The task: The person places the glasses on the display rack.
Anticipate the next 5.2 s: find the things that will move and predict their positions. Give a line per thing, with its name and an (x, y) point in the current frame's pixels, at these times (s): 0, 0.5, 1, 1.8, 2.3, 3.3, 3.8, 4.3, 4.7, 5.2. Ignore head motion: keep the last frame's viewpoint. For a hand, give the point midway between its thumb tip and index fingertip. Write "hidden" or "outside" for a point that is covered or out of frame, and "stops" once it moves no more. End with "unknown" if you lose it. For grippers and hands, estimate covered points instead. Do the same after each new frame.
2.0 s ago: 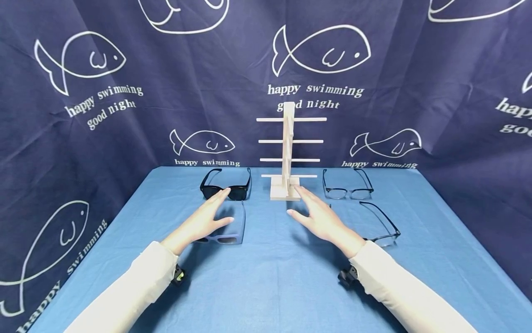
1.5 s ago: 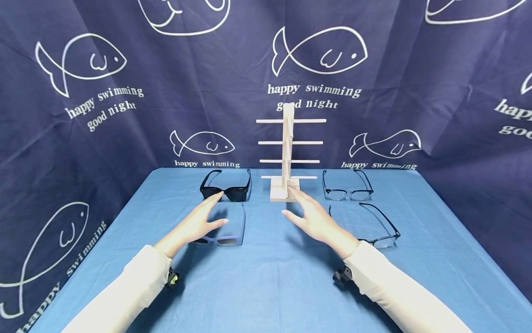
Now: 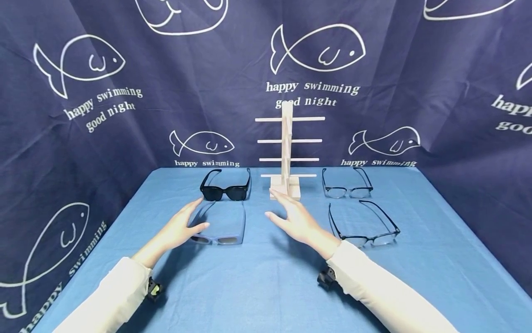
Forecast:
left hand: (209, 211) (204, 214) (201, 216) (200, 222) (199, 225) (199, 228) (199, 230) (198, 230) (197, 227) (196, 225)
right hand: (272, 201) (263, 204) (259, 208) (258, 212) (252, 222) (246, 231) (245, 232) (245, 230) (247, 227) (248, 223)

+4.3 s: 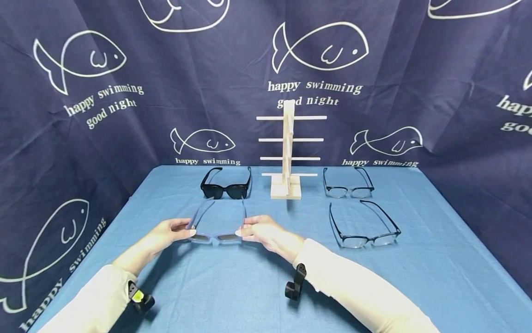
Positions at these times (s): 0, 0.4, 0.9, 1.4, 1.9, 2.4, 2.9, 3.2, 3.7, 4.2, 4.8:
blue-framed sunglasses: (215, 237) (217, 235) (217, 232) (220, 230) (223, 227) (229, 225) (236, 225) (241, 225) (248, 223) (252, 222) (258, 220)
left hand: (197, 228) (197, 226) (196, 223) (196, 221) (201, 218) (206, 217) (213, 217) (218, 216) (223, 214) (227, 213) (233, 211)
right hand: (245, 229) (247, 226) (248, 222) (251, 219) (256, 216) (262, 215) (272, 214) (277, 214) (283, 212) (287, 212) (293, 210)

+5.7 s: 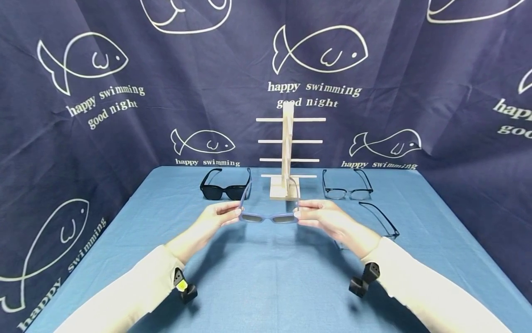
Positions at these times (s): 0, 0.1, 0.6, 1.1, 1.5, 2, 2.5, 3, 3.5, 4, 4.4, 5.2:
blue-framed sunglasses: (269, 217) (269, 218) (274, 216) (279, 214) (283, 212) (286, 208) (285, 205) (285, 202) (286, 200) (287, 196) stops
left hand: (245, 208) (246, 208) (250, 207) (256, 206) (259, 205) (262, 201) (262, 198) (263, 196) (263, 195) (265, 191) stops
right hand: (303, 209) (304, 209) (308, 208) (313, 206) (318, 205) (319, 202) (317, 199) (318, 196) (318, 194) (318, 192) stops

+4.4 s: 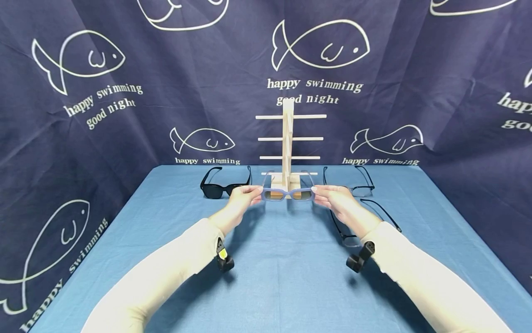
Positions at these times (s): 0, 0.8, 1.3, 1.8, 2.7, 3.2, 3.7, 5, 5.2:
right hand: (319, 188) (317, 187) (318, 186) (317, 186) (322, 185) (326, 185) (330, 183) (341, 182) (343, 183)

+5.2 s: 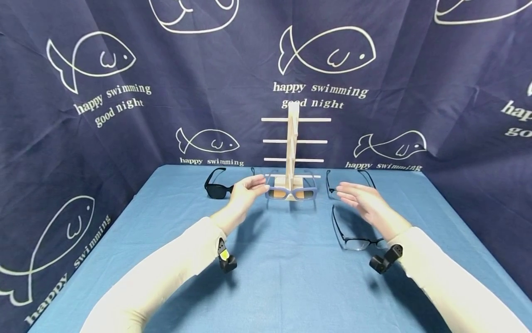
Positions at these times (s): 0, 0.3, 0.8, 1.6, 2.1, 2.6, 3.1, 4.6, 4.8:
left hand: (272, 181) (276, 182) (282, 186) (292, 189) (296, 197) (305, 197) (309, 201) (328, 214) (331, 217)
right hand: (347, 186) (352, 187) (359, 189) (373, 193) (385, 196) (396, 203) (403, 209) unknown

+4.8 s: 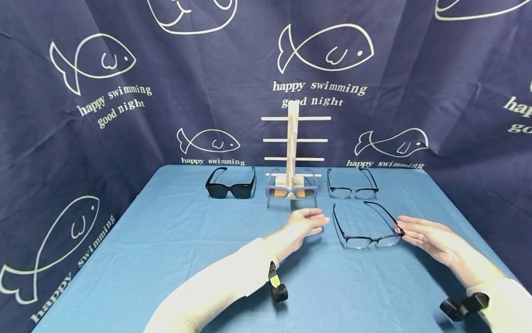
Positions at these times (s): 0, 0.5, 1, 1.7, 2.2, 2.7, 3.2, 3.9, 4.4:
black half-rim clear glasses: (374, 240) (374, 240) (374, 240) (372, 240) (372, 240) (370, 239) (369, 236) (370, 232) (370, 230)
left hand: (331, 216) (337, 222) (344, 230) (350, 236) (351, 237) (350, 234) (347, 231) (347, 226) (347, 223)
right hand: (408, 223) (405, 225) (406, 227) (402, 233) (402, 235) (402, 235) (402, 234) (405, 230) (405, 228)

